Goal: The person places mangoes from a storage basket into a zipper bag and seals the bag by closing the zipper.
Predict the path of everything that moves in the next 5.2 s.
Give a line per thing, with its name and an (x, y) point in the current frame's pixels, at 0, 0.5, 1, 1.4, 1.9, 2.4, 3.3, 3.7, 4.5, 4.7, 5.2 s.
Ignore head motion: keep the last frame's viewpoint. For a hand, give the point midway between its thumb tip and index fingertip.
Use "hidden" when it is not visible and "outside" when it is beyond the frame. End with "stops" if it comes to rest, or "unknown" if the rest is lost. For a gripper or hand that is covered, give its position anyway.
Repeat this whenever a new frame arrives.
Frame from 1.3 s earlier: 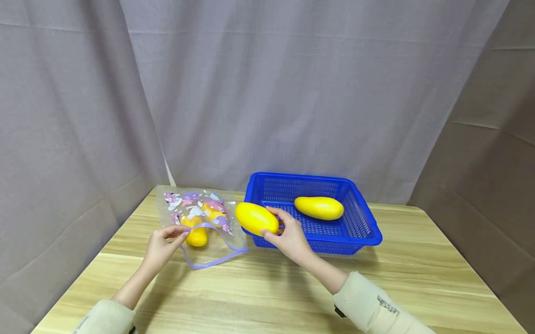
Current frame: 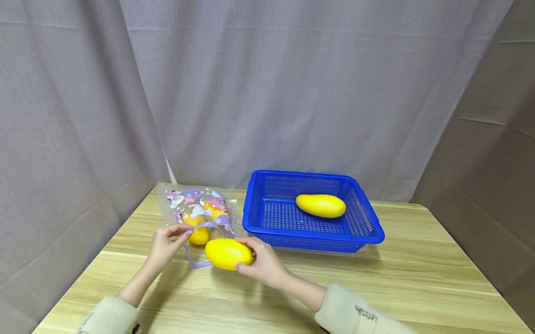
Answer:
small yellow mango: (229, 254) (224, 259) (223, 258) (220, 258) (214, 258) (205, 256) (196, 246) (194, 240) (192, 233) stops
left hand: (202, 230) (201, 230) (196, 232) (193, 233) stops
right hand: (244, 252) (238, 256) (235, 256) (232, 257) (228, 261) (219, 262) (208, 250) (205, 246) (205, 243) (205, 245) (205, 248)

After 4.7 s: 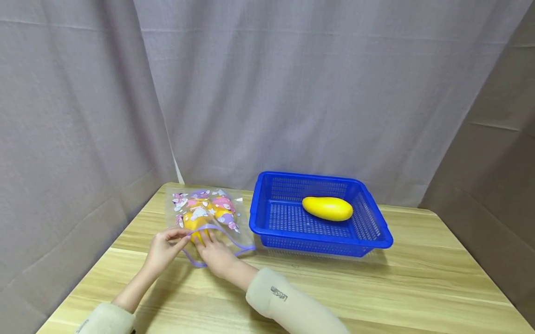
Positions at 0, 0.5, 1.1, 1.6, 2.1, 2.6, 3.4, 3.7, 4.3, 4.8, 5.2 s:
right hand: (212, 245) (212, 248) (214, 253) (221, 260) (225, 260) (234, 257) (248, 230) (254, 223) (269, 211) (288, 206) (300, 204)

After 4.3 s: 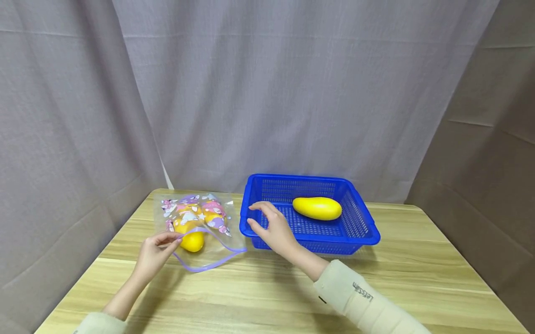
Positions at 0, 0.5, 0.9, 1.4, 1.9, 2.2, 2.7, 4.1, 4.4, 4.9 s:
right hand: (258, 214) (277, 207) (289, 205) (298, 206) (316, 206) (321, 207) (330, 207) (332, 212) (328, 211) (322, 204)

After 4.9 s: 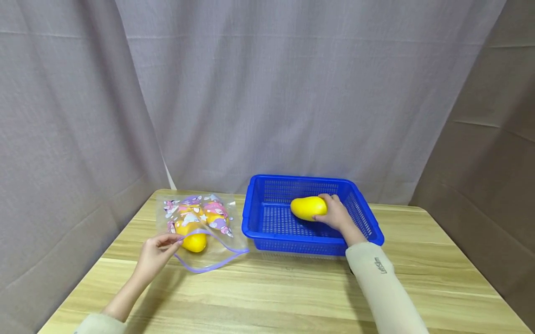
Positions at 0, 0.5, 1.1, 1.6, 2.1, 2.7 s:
large yellow mango: (312, 208) (310, 207) (305, 196) (300, 197) (297, 199) (292, 201)
right hand: (325, 205) (323, 204) (320, 194) (317, 195) (313, 198) (308, 198)

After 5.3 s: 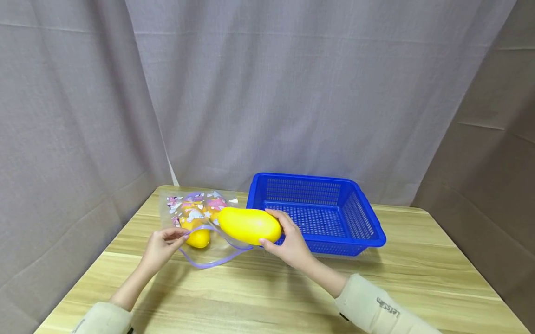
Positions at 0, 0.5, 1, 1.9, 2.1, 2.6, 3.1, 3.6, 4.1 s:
large yellow mango: (250, 226) (240, 238) (235, 247) (232, 262) (229, 262) (224, 263) (216, 265) (212, 258) (206, 249)
right hand: (271, 225) (262, 236) (256, 245) (244, 258) (243, 261) (240, 264) (230, 273) (223, 264) (218, 259)

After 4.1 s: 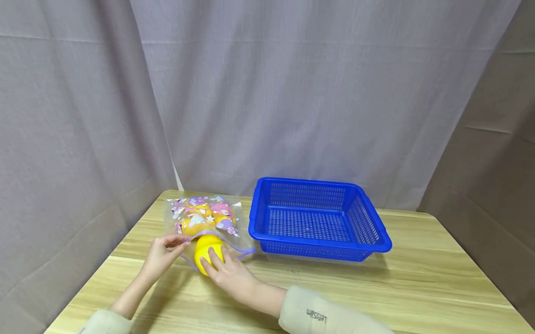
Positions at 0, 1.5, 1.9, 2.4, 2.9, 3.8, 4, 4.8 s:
large yellow mango: (211, 254) (210, 233) (210, 234) (212, 237) stops
left hand: (200, 240) (194, 242) (195, 243) (195, 245) (194, 247) (184, 256) (181, 256) (176, 262)
right hand: (222, 264) (215, 246) (217, 250) (218, 264) (214, 272) (199, 278) (197, 277) (190, 276)

